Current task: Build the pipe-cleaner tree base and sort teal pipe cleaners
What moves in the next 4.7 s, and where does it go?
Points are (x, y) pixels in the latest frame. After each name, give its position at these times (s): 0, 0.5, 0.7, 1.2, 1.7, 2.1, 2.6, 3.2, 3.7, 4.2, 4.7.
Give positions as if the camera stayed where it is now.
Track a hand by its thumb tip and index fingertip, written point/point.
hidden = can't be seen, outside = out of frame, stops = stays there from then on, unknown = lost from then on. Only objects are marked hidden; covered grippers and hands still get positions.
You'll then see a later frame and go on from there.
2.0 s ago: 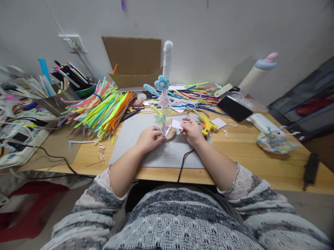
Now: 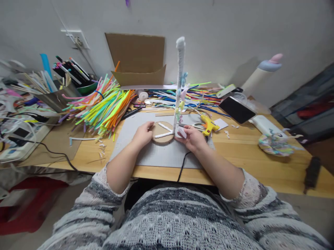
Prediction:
small white paper card: (182, 131) (183, 126) (180, 129) (174, 134) (174, 131) (178, 130) (180, 127) (178, 129) (175, 134) (174, 138) (173, 140)
left hand: (150, 132)/(155, 123) (151, 131)/(155, 128) (158, 135)/(163, 134) (169, 142)/(171, 133) (167, 138)/(166, 138) (152, 125)/(148, 129) (155, 128)/(155, 124) (164, 144)/(167, 137) stops
right hand: (183, 129)/(187, 126) (183, 122)/(187, 120) (180, 123)/(184, 121) (177, 131)/(177, 126) (177, 131)/(181, 128) (181, 128)/(186, 124) (181, 127)/(186, 124) (177, 129)/(181, 126) (174, 133)/(179, 130) (173, 137)/(178, 132) (173, 140)/(177, 133)

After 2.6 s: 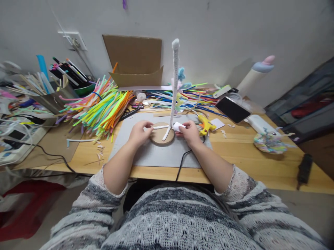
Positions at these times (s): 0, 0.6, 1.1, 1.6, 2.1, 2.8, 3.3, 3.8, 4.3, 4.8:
small white paper card: (178, 127) (176, 130) (173, 134) (172, 138) (171, 140) (169, 141) (173, 137) (173, 138) (173, 137) (170, 136)
left hand: (153, 128)/(153, 124) (162, 144)/(165, 138) (162, 145)/(165, 138) (162, 145)/(165, 138) (163, 145)/(165, 138) (163, 145)/(165, 138) (163, 143)/(165, 137) (167, 143)/(167, 141) (162, 140)/(161, 143) (161, 132)/(156, 141)
right hand: (179, 128)/(184, 124) (174, 129)/(179, 127) (172, 134)/(177, 130) (171, 138)/(176, 132) (171, 140)/(175, 133) (169, 141)/(172, 136) (172, 135)/(171, 136) (172, 135)/(177, 137) (172, 134)/(177, 137) (172, 135)/(169, 132)

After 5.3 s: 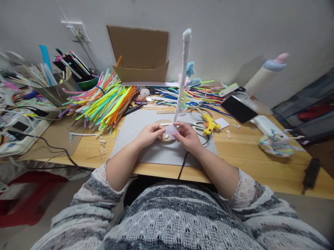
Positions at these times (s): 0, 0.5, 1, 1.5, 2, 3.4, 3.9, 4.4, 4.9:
white pipe-cleaner tree with pastel flowers on a round base: (181, 92) (181, 92) (181, 92) (181, 92) (181, 92) (181, 92) (181, 92) (180, 92) (174, 91)
small white paper card: (172, 131) (171, 132) (172, 131) (174, 132) (173, 135) (181, 124) (184, 127) (185, 120) (187, 122)
left hand: (167, 130)/(164, 134) (168, 131)/(163, 135) (165, 133)/(165, 136) (165, 128)/(167, 129) (169, 137)/(166, 138) (149, 118)/(148, 120) (152, 114)/(155, 118) (156, 121)/(155, 121) (153, 129)/(155, 123)
right hand: (173, 134)/(173, 125) (172, 133)/(171, 130) (175, 130)/(175, 130) (174, 133)/(174, 132) (172, 135)/(171, 136) (181, 126)/(182, 125) (185, 126)/(187, 125) (188, 120)/(188, 118) (190, 121)/(191, 120)

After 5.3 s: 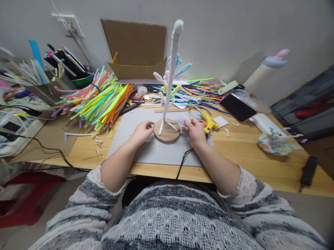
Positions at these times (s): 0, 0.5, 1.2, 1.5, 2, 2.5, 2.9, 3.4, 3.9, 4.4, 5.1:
small white paper card: (187, 124) (171, 128) (169, 125) (169, 127) (168, 131) (166, 132) (166, 133) (166, 133) (166, 134) (185, 119) (185, 119)
left hand: (154, 130)/(155, 125) (157, 132)/(160, 128) (158, 132)/(163, 128) (158, 132)/(162, 129) (158, 132)/(162, 129) (158, 132)/(162, 128) (158, 132)/(162, 129) (158, 132)/(162, 129) (158, 132)/(162, 129) (164, 134)/(158, 131) (163, 133)/(154, 129)
right hand: (184, 120)/(185, 121) (173, 131)/(170, 123) (169, 126)/(168, 120) (169, 128)/(167, 123) (168, 132)/(166, 127) (168, 134)/(166, 129) (168, 135)/(166, 129) (169, 135)/(165, 129) (168, 136)/(165, 130) (187, 120)/(188, 114) (160, 143)/(167, 120)

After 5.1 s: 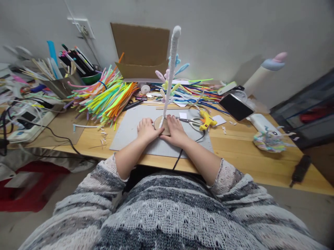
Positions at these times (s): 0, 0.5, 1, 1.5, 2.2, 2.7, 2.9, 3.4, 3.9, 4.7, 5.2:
left hand: (163, 128)/(154, 124) (158, 130)/(154, 128) (160, 129)/(162, 129) (156, 130)/(156, 131) (160, 138)/(160, 139) (126, 127)/(125, 128) (135, 125)/(136, 119) (160, 125)/(159, 125) (156, 123)/(156, 126) (160, 123)/(162, 118) (162, 125)/(165, 120)
right hand: (160, 137)/(167, 116) (160, 137)/(166, 116) (162, 138)/(163, 119) (163, 136)/(162, 126) (163, 136)/(162, 126) (163, 136)/(162, 126) (165, 130)/(163, 127) (173, 125)/(171, 121) (174, 126)/(171, 122) (167, 125)/(166, 117) (165, 124)/(164, 118)

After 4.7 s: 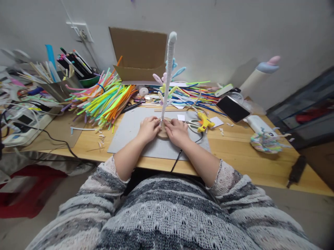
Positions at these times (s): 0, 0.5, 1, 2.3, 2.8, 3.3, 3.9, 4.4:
left hand: (159, 125)/(160, 120) (161, 127)/(163, 123) (161, 128)/(163, 123) (161, 127)/(163, 123) (161, 128)/(163, 122) (160, 129)/(159, 120) (165, 130)/(163, 132) (146, 119)/(145, 120)
right hand: (166, 128)/(164, 120) (163, 127)/(162, 120) (164, 122)/(162, 121) (163, 119)/(163, 120) (178, 111)/(176, 115) (182, 117)/(182, 121) (166, 126)/(164, 132) (175, 122)/(172, 120)

